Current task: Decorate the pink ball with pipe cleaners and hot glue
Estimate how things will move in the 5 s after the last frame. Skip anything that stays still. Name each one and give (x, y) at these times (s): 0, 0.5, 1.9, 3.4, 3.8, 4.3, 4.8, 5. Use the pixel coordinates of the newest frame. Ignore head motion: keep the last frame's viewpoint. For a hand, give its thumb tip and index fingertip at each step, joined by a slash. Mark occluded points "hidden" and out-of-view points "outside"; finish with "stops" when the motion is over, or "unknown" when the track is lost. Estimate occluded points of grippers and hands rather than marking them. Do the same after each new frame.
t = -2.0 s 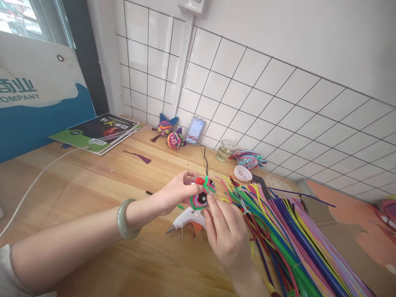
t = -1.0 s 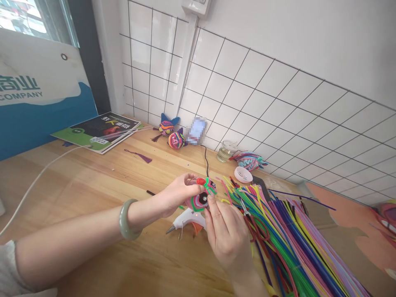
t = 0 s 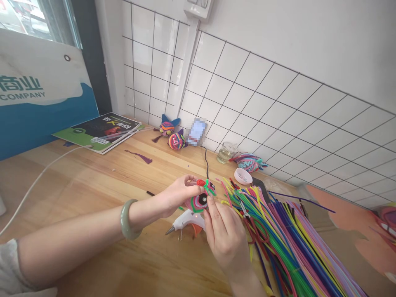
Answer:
left hand: (206, 188)/(202, 185) (206, 189)/(202, 184) (207, 190)/(202, 182) (209, 186)/(201, 179) (214, 202)/(206, 184) (208, 183)/(202, 180) (211, 190)/(205, 184) (207, 180)/(202, 181)
right hand: (207, 214)/(207, 197) (207, 214)/(207, 197) (210, 213)/(211, 199) (214, 212)/(211, 215) (213, 211)/(209, 213) (216, 212)/(212, 216) (215, 210)/(211, 212) (212, 216)/(208, 222)

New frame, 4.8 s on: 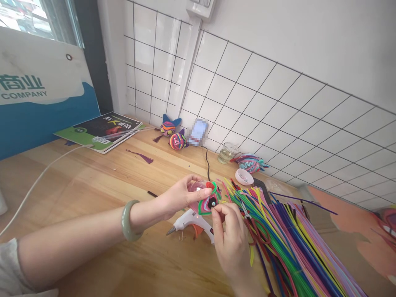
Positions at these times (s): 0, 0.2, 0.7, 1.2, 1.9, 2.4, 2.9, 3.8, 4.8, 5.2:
pink ball with pipe-cleaner eyes and blue loop: (204, 196) (202, 192) (204, 198) (203, 194) (200, 186) (185, 169) (179, 175) (190, 186) (213, 173) (199, 172)
left hand: (213, 191)/(207, 185) (209, 181)/(204, 181) (217, 199)/(209, 185) (214, 191)/(206, 181) (204, 176)/(204, 175) (175, 151)/(192, 156) (173, 157)/(193, 159) (186, 157)/(203, 160) (196, 174)/(199, 153) (195, 179)/(198, 157)
right hand: (217, 211)/(213, 213) (214, 217)/(209, 223) (217, 213)/(215, 211) (216, 217)/(213, 219) (206, 224)/(201, 227) (203, 237)/(197, 246) (203, 218)/(202, 206) (188, 202)/(199, 168) (208, 184)/(226, 162) (203, 188)/(215, 163)

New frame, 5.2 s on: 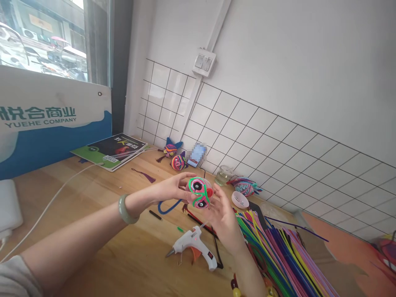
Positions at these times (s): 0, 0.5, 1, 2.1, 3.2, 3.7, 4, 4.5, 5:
pink ball with pipe-cleaner eyes and blue loop: (199, 192) (197, 207) (209, 189) (202, 198) (202, 193) (206, 195) (204, 193) (200, 190) (197, 188)
left hand: (197, 198)/(199, 178) (188, 189)/(194, 176) (198, 207)/(204, 170) (203, 215)/(210, 180) (202, 207)/(202, 175) (205, 212)/(203, 171) (206, 207)/(203, 171) (195, 207)/(201, 165) (195, 204)/(198, 164)
right hand: (203, 206)/(213, 184) (211, 200)/(199, 195) (224, 193)/(213, 183) (220, 205)/(218, 199) (213, 203)/(216, 185) (210, 204)/(211, 184) (208, 202)/(211, 183) (225, 201)/(224, 187) (235, 200)/(232, 193)

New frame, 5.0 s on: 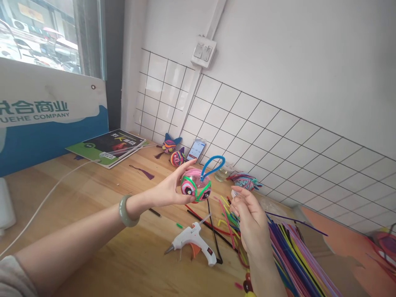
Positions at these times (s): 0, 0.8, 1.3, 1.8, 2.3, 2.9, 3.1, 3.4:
pink ball with pipe-cleaner eyes and blue loop: (196, 185) (193, 180) (196, 187) (183, 181) (179, 191) stops
left hand: (194, 201)/(196, 160) (195, 182)/(191, 159) (197, 198)/(196, 163) (185, 191)/(184, 162) (177, 200)/(182, 170) (176, 201)/(183, 174) (176, 201)/(184, 175) (176, 202)/(184, 179)
right hand: (235, 197)/(232, 189) (207, 209)/(210, 189) (202, 216)/(209, 186) (216, 199)/(215, 186) (215, 203)/(214, 187) (219, 202)/(217, 193) (216, 204)/(213, 195) (219, 199)/(213, 195)

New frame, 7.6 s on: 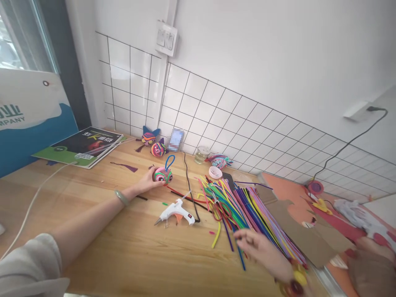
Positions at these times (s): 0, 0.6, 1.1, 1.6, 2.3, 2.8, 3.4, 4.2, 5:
pink ball with pipe-cleaner eyes and blue loop: (162, 176) (161, 175) (161, 174) (159, 173) (157, 173) (156, 173) (155, 175) (146, 190) (146, 190)
pink pipe cleaner: hidden hidden hidden hidden (233, 199) (241, 187) (197, 173) (188, 184) (183, 178)
left hand: (165, 182)/(163, 170) (165, 181)/(163, 170) (165, 181)/(163, 170) (164, 182)/(163, 169) (163, 181)/(163, 168) (161, 181)/(163, 167) (161, 183)/(162, 166) (170, 189)/(174, 186) (176, 187)/(180, 187)
right hand: (235, 240)/(233, 239) (227, 207)/(228, 203) (228, 196)/(228, 192) (227, 194)/(227, 190) (229, 193)/(230, 191) (239, 179)/(240, 177) (202, 176)/(196, 174) (191, 186)/(185, 184) (190, 178)/(186, 180)

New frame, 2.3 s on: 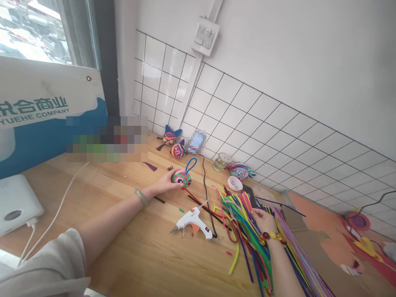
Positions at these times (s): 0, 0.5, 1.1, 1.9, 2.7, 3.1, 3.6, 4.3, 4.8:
pink ball with pipe-cleaner eyes and blue loop: (181, 179) (180, 179) (178, 180) (174, 200) stops
pink pipe cleaner: (254, 216) (269, 208) (221, 185) (211, 195) (209, 189) (212, 184) (212, 180) (211, 178) (209, 179)
left hand: (183, 185)/(183, 171) (181, 186)/(182, 169) (180, 187)/(181, 169) (192, 197)/(196, 194) (201, 199)/(204, 198) (208, 196)/(209, 196) (212, 191)/(213, 194) (210, 189)/(212, 191) (203, 180)/(201, 188)
right hand: (250, 209)/(250, 206) (269, 198)/(268, 196) (227, 189)/(220, 185) (213, 197)/(207, 195) (216, 191)/(211, 192) (220, 188)/(214, 185) (219, 182)/(213, 182) (216, 180)/(212, 182) (217, 182)/(210, 177)

